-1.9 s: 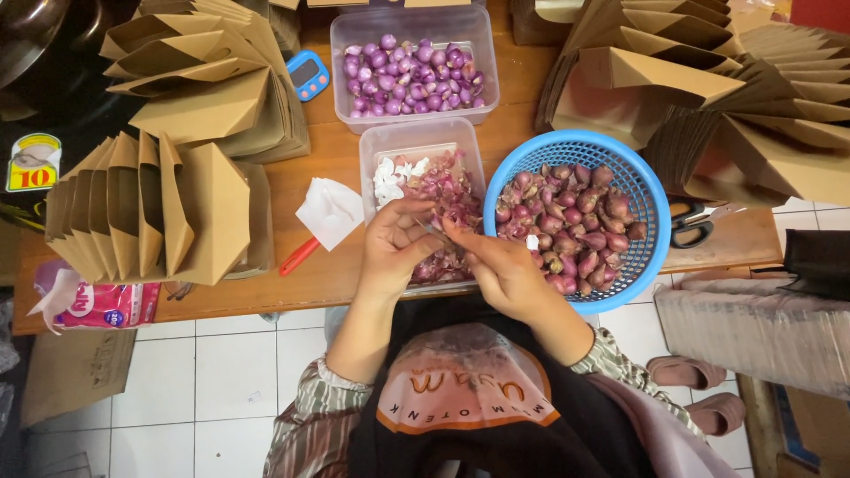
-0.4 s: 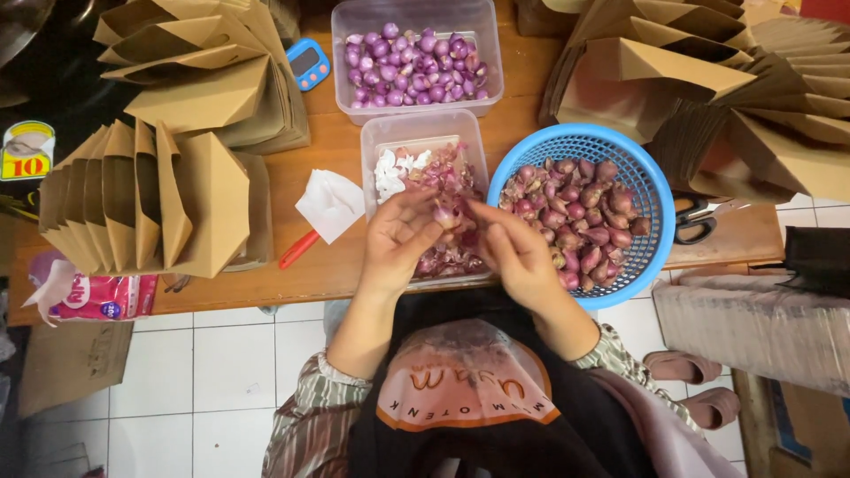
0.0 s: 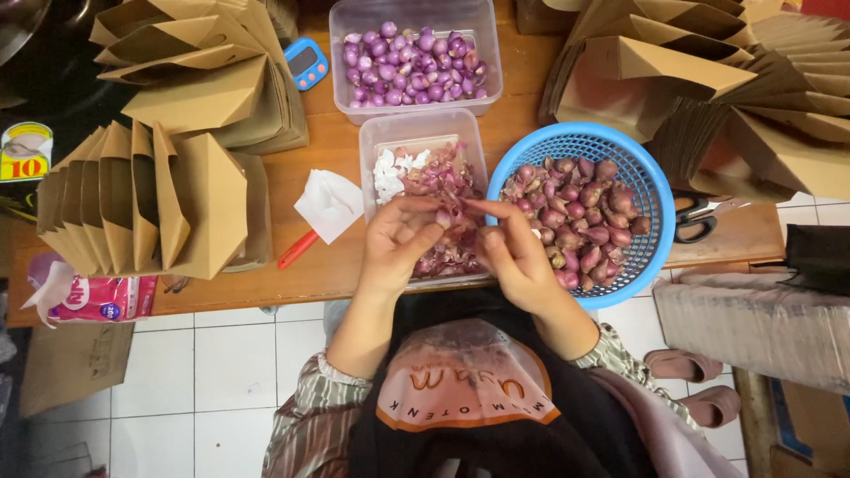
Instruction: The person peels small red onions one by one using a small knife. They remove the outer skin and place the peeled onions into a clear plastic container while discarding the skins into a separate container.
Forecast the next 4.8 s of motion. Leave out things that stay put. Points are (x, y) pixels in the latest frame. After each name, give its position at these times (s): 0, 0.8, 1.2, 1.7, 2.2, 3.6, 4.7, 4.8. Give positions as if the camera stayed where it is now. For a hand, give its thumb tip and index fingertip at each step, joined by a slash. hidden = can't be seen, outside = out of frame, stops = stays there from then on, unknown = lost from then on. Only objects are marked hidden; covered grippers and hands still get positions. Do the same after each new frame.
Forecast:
small knife with pale green handle: (462, 212) (453, 213) (457, 214) (461, 215) (455, 231) (459, 199) (595, 203) (607, 204)
small red onion with yellowish end: (444, 216) (450, 225) (478, 243) (435, 214) (439, 216) (451, 221) hidden hidden
left hand: (439, 226)/(432, 204) (457, 235)/(451, 229) (480, 254)/(479, 250) (433, 223)/(427, 199) (442, 227)/(417, 219) (462, 232)/(439, 229) (487, 208)/(492, 173) (503, 214)/(511, 180)
right hand: (489, 232)/(472, 207) (479, 227)/(458, 206) (496, 217)/(480, 199) (488, 238)/(462, 207) (476, 244)/(453, 209) (479, 219)/(462, 188) (581, 207)/(598, 164) (592, 205)/(605, 162)

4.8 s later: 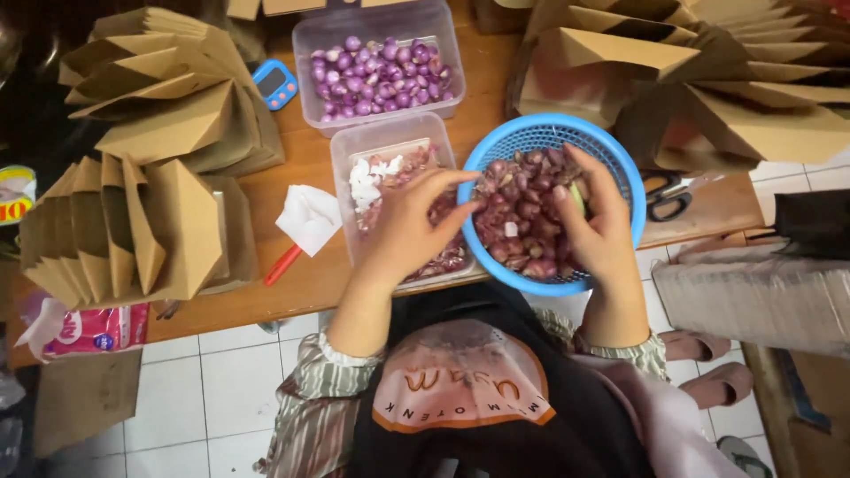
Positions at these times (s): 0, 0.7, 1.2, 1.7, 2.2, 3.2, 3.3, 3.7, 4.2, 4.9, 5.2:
small knife with pale green handle: (574, 189) (562, 184) (590, 189) (590, 190) (585, 175) (461, 202) (461, 211) (450, 203) (432, 215) (428, 217) (440, 210)
small red-purple onion: hidden hidden (546, 202) (550, 208) (499, 184) (441, 202) (440, 207) (427, 204) (420, 216) stops
left hand: (473, 208)/(477, 175) (495, 169)/(491, 170) (548, 208)/(562, 188) (563, 222)/(558, 195) (502, 191)/(497, 175) (429, 211)/(426, 189) (437, 218)/(433, 189) (419, 207)/(413, 188) (416, 220)/(412, 209) (426, 225)/(414, 215) (425, 220)/(419, 209)
right hand: (560, 191)/(567, 149) (552, 197)/(547, 171) (555, 202)/(556, 185) (560, 199)/(559, 203) (571, 186)/(581, 158) (438, 221)/(444, 193) (435, 226)/(436, 198) (445, 231)/(430, 192) (457, 231)/(427, 209) (458, 236)/(431, 211) (467, 226)/(440, 209)

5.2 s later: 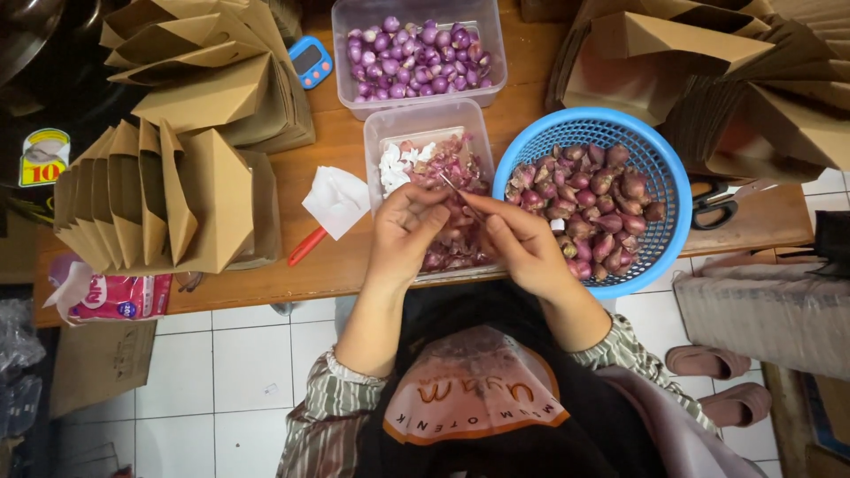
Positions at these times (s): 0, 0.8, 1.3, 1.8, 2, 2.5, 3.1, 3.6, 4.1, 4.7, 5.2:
small knife with pale green handle: (464, 200) (470, 203) (492, 197) (454, 203) (448, 202) (469, 202) (480, 206) (461, 212) (452, 207) (462, 205) (463, 206)
left hand: (446, 210)/(441, 198) (443, 208)/(446, 188) (437, 205)/(435, 177) (449, 210)/(438, 191) (447, 210)/(436, 194) (452, 214)/(447, 195) (448, 215)/(441, 188) (448, 216)/(435, 195) (448, 214)/(433, 194) (449, 213)/(437, 192) (439, 208)/(440, 185)
right hand: (490, 219)/(463, 199) (501, 216)/(474, 197) (517, 207)/(492, 182) (481, 221)/(453, 193) (480, 224)/(455, 197) (499, 218)/(472, 197) (493, 215)/(476, 195) (486, 226)/(461, 196) (475, 224)/(448, 188) (483, 219)/(456, 192) (489, 223)/(460, 199)

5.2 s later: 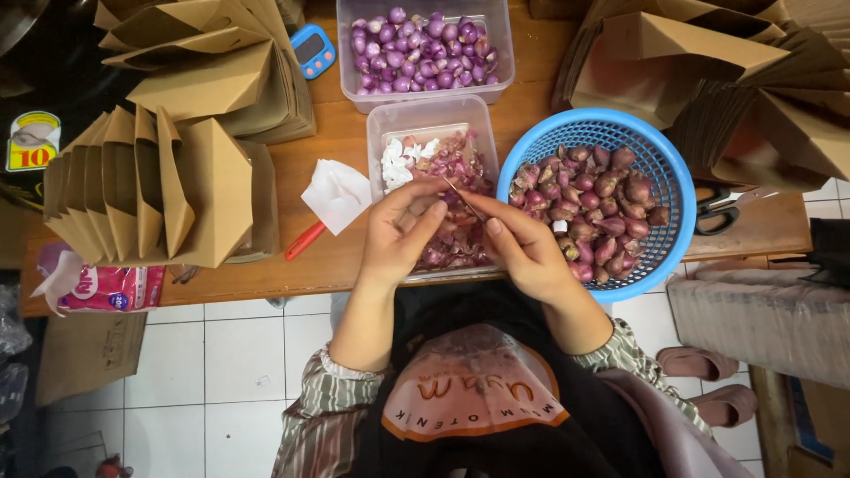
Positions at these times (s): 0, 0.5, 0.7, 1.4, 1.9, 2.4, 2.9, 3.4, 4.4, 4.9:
small knife with pale green handle: (467, 206) (470, 208) (470, 207) (476, 203) (475, 202) (478, 203) (484, 199) (496, 195) (463, 206) (464, 207)
small red-purple onion: (448, 199) (446, 205) (445, 206) (443, 207) (438, 205) (435, 207) (434, 206) (425, 204) (450, 201) (450, 201)
left hand: (443, 207)/(444, 183) (449, 213)/(441, 189) (449, 214)/(443, 191) (441, 215)/(442, 192) (440, 213)/(439, 190) (439, 214)/(435, 195) (432, 216)/(432, 196) (419, 209)/(423, 191) (450, 210)/(443, 191) (450, 210)/(442, 190)
right hand: (494, 224)/(465, 199) (499, 225)/(470, 202) (502, 225)/(475, 201) (505, 219)/(478, 196) (502, 219)/(476, 197) (506, 220)/(479, 197) (514, 218)/(487, 195) (524, 212)/(497, 186) (489, 226)/(460, 197) (488, 228)/(462, 198)

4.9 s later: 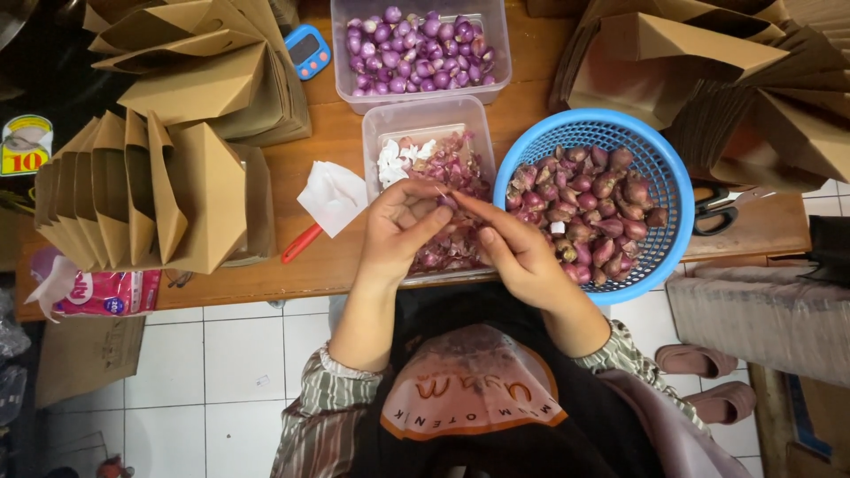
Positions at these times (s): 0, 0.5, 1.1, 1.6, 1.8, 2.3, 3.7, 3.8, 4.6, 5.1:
small knife with pale green handle: (461, 208) (462, 210) (463, 205) (480, 194) (480, 193) (487, 192) (503, 188) (505, 185) (511, 181) (511, 180)
small red-purple onion: (446, 202) (445, 203) (445, 203) (451, 205) (451, 205) (447, 207) (434, 208) (433, 206) (424, 199) (414, 188)
left hand: (446, 211)/(439, 191) (444, 211)/(437, 190) (447, 213)/(438, 192) (452, 216)/(447, 188) (448, 214)/(446, 188) (445, 215)/(448, 195) (435, 217)/(433, 195) (433, 215)/(433, 193) (412, 208)/(415, 186) (403, 200)/(400, 181)
right hand: (485, 230)/(459, 200) (485, 229)/(458, 203) (489, 229)/(461, 206) (508, 219)/(483, 192) (507, 218)/(483, 190) (512, 216)/(489, 186) (524, 211)/(502, 180) (526, 210)/(506, 177) (536, 208)/(516, 173) (529, 206)/(511, 170)

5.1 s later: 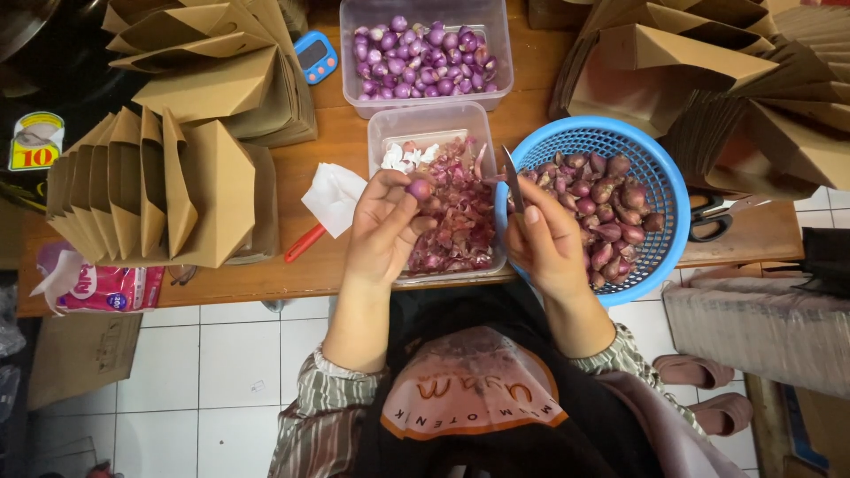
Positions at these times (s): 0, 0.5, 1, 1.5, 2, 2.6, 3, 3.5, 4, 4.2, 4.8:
small knife with pale green handle: (514, 183) (475, 204) (476, 212) (461, 228) (461, 226) (461, 218) (460, 215) (463, 218) (466, 216) (462, 215) (484, 188)
small red-purple onion: (420, 190) (455, 203) (457, 211) (452, 214) (451, 212) (448, 209) (446, 211) (452, 209) stops
left hand: (409, 201)/(406, 183) (458, 219)/(448, 188) (463, 228)/(453, 196) (458, 231)/(445, 201) (457, 228)/(443, 204) (458, 226)/(441, 204) (456, 224)/(438, 206) (461, 227)/(445, 203) (451, 218)/(439, 201) (450, 217)/(439, 202) (445, 213)/(441, 192)
right hand: (531, 209)/(514, 174) (495, 229)/(483, 200) (495, 233)/(470, 202) (491, 241)/(464, 207) (491, 237)/(464, 211) (490, 233)/(462, 212) (490, 232)/(461, 211) (491, 236)/(464, 205) (484, 230)/(455, 197) (483, 231)/(455, 202) (513, 217)/(486, 192)

